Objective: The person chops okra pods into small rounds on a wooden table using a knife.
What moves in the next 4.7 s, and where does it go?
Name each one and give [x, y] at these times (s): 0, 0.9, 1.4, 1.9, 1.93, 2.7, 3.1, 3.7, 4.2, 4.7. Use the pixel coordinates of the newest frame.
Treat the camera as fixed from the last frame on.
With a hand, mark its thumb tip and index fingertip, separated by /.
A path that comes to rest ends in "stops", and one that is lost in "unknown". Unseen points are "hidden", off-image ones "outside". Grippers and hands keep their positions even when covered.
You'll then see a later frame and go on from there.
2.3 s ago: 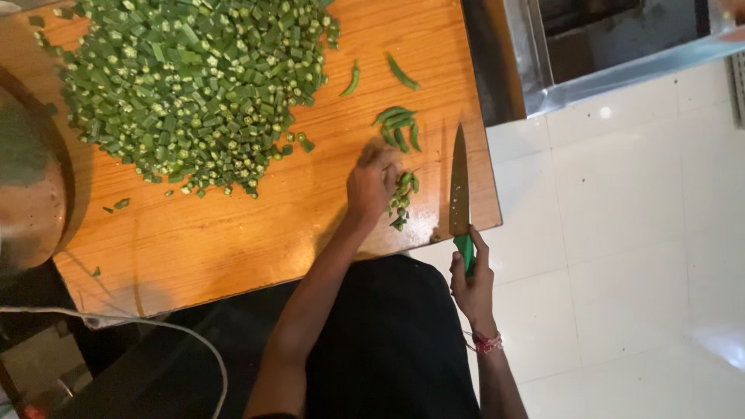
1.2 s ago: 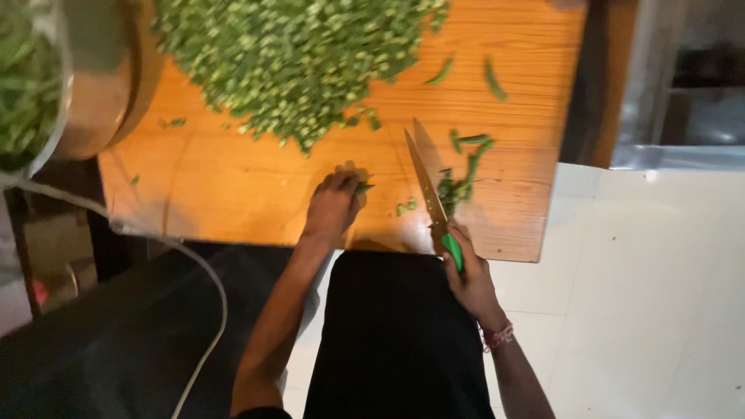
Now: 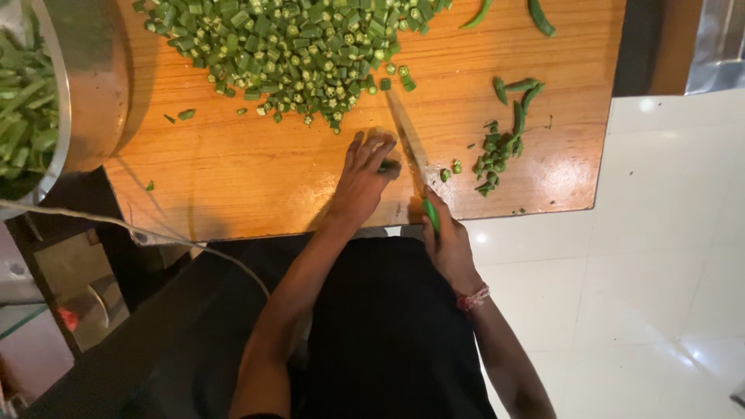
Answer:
green-handled knife: [416, 165] [428, 173] [419, 174] [419, 176] [416, 176] [402, 179] [413, 161] [479, 170] [428, 176] [369, 183]
small bunch of okra pods: [388, 166] [391, 169] [387, 171] [387, 171] [387, 171] [387, 169] [380, 175] [370, 179] [358, 181] [339, 166]
left hand: [383, 178]/[393, 169] [391, 177]/[391, 157] [393, 179]/[391, 161] [397, 177]/[389, 163] [397, 176]/[388, 163] [396, 175]/[388, 163] [392, 179]/[382, 168] [372, 180]/[369, 164] [363, 184]/[356, 172] [341, 176]/[339, 167]
right hand: [425, 220]/[431, 188] [455, 223]/[452, 195] [451, 221]/[442, 192] [449, 231]/[443, 198] [447, 231]/[441, 199] [436, 239]/[429, 209] [435, 215]/[431, 187] [484, 217]/[491, 194] [454, 228]/[451, 200] [408, 238]/[395, 209]

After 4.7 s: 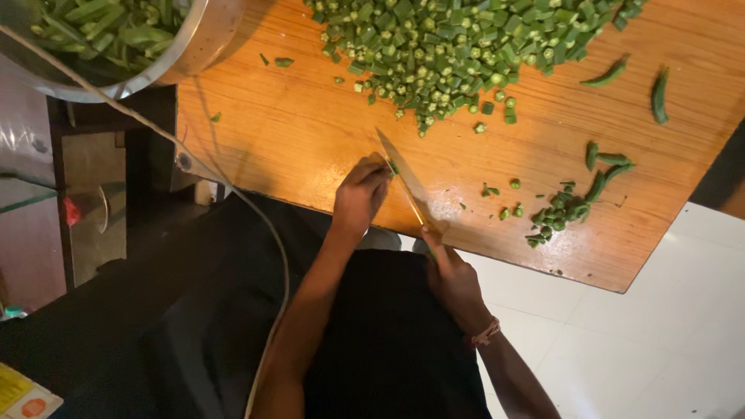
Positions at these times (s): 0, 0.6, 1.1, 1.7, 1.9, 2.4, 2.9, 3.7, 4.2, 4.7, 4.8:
green-handled knife: [407, 194] [391, 179] [378, 161] [373, 199] [390, 131] [382, 177] [567, 217] [616, 243] [612, 242] [611, 230] [627, 238]
long dark green okra pod: [659, 95] [659, 95] [659, 95] [659, 95] [659, 95] [659, 95] [659, 95] [659, 95] [659, 95] [572, 123] [521, 162]
left hand: [386, 179]/[387, 170] [377, 177]/[382, 171] [373, 179]/[378, 171] [312, 185]/[304, 178] [320, 190]/[315, 184] [327, 185]/[323, 178] [462, 198]/[471, 161] [514, 163]/[507, 149] [583, 115]/[565, 109] [548, 129]/[534, 129] [501, 165]/[491, 160]
right hand: [427, 258]/[425, 227] [410, 226]/[406, 200] [400, 213]/[393, 182] [420, 236]/[397, 216] [430, 171]/[403, 147] [433, 223]/[408, 194] [550, 277]/[576, 249] [585, 295]/[614, 275] [582, 294]/[610, 274] [580, 290]/[606, 270] [585, 294]/[615, 275]

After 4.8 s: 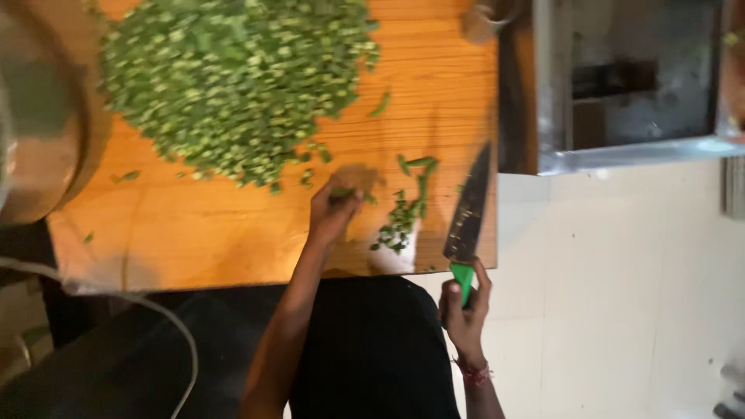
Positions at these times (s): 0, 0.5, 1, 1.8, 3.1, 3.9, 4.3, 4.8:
green-handled knife: [468, 223] [349, 240] [350, 249] [302, 254] [305, 251] [323, 266] [280, 251] [264, 235]
long dark green okra pod: [347, 193] [264, 241] [252, 244] [262, 239] [250, 251] [241, 234] [228, 229] [226, 236]
left hand: [359, 196]/[351, 194] [279, 240]/[276, 233] [276, 242]/[268, 237] [286, 238]/[282, 231] [273, 247]/[260, 251] [260, 235]/[256, 227] [253, 232]/[249, 223] [248, 235]/[247, 234]
right hand: [453, 284]/[473, 258] [372, 285]/[370, 260] [369, 295]/[366, 266] [335, 294]/[318, 270] [335, 297]/[325, 270] [344, 315]/[341, 284] [305, 295]/[294, 269] [294, 277]/[280, 249]

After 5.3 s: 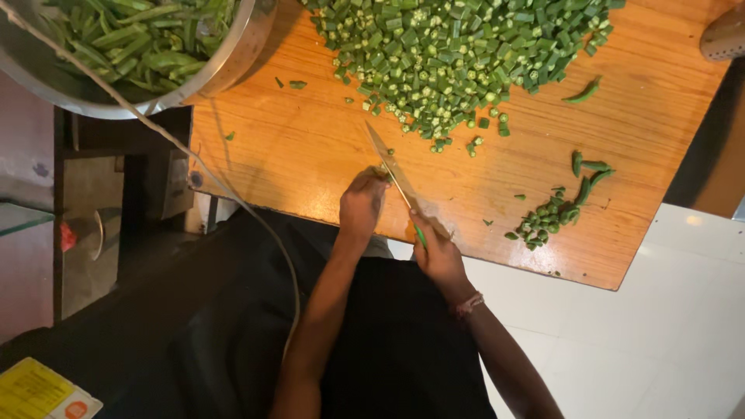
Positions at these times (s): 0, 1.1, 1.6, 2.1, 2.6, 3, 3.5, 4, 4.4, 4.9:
green-handled knife: [398, 186] [386, 192] [392, 133] [457, 155] [630, 263] [627, 257] [510, 232] [466, 233] [466, 210] [456, 221]
okra pod with thin stem: [583, 191] [583, 191] [583, 191] [583, 191] [578, 190] [567, 191] [471, 218] [447, 211] [444, 207] [427, 205]
left hand: [383, 185]/[384, 182] [367, 189]/[364, 189] [324, 194]/[320, 192] [396, 182]/[395, 176] [568, 206]/[557, 171] [559, 193]/[553, 164] [458, 220]/[465, 208] [446, 219]/[444, 205] [447, 212]/[443, 203] [429, 212]/[430, 201]
right hand: [416, 237]/[412, 209] [423, 243]/[404, 215] [432, 178]/[408, 150] [483, 217]/[487, 180] [601, 308]/[630, 288] [600, 307]/[627, 287] [518, 285]/[528, 256] [472, 286]/[479, 256] [466, 263]/[479, 236] [456, 276]/[471, 249]

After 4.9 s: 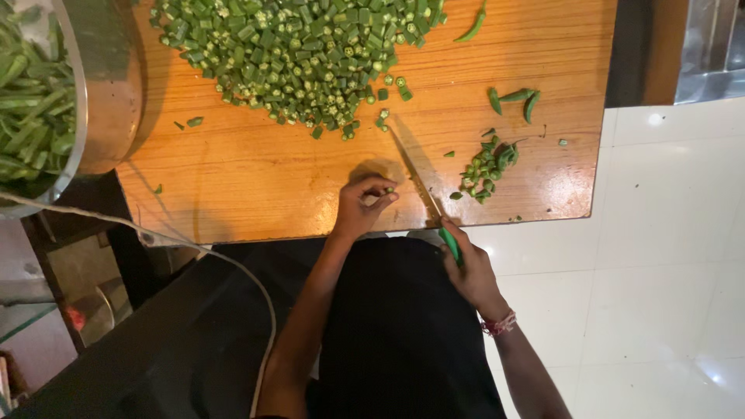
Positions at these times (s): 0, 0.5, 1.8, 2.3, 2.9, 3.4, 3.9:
green-handled knife: [425, 196] [421, 204] [422, 179] [372, 190] [352, 178] [342, 177] [369, 217]
okra pod with thin stem: [385, 191] [404, 184] [371, 187] [347, 187] [345, 185] hidden hidden
left hand: [398, 195]/[394, 184] [391, 196]/[397, 188] [372, 195]/[371, 190] [355, 189]/[353, 189] [352, 188]/[350, 188] [351, 189]/[349, 185] [297, 206]/[294, 197]
right hand: [443, 249]/[447, 219] [433, 256]/[440, 225] [445, 230]/[442, 202] [405, 223]/[389, 201] [385, 213]/[370, 187] [380, 215]/[363, 191] [430, 235]/[398, 230]

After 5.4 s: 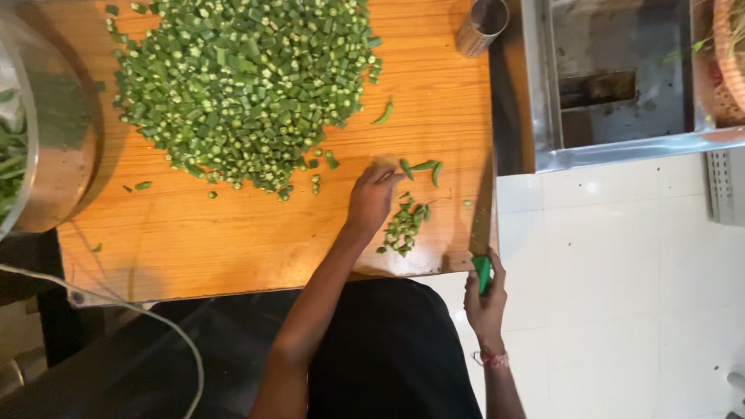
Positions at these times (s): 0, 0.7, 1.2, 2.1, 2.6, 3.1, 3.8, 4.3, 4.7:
green-handled knife: [482, 223] [482, 211] [382, 250] [369, 257] [368, 249] [369, 253] [363, 248] [344, 238] [350, 248]
short okra pod: [405, 169] [363, 214] [333, 245] [340, 242] [337, 243] [332, 245] [337, 244] [326, 250] [328, 241]
left hand: [390, 188]/[400, 176] [426, 184]/[427, 172] [349, 246]/[349, 239] [352, 249]/[352, 240] [348, 255]/[347, 242] [351, 243]/[342, 236] [344, 247]/[338, 237] [342, 247]/[338, 227] [340, 243]/[332, 228]
right hand: [472, 273]/[489, 250] [480, 265]/[493, 238] [408, 294]/[403, 267] [397, 304]/[386, 278] [388, 295]/[385, 266] [390, 300]/[385, 271] [383, 297]/[379, 267] [373, 285]/[361, 261] [383, 295]/[372, 270]

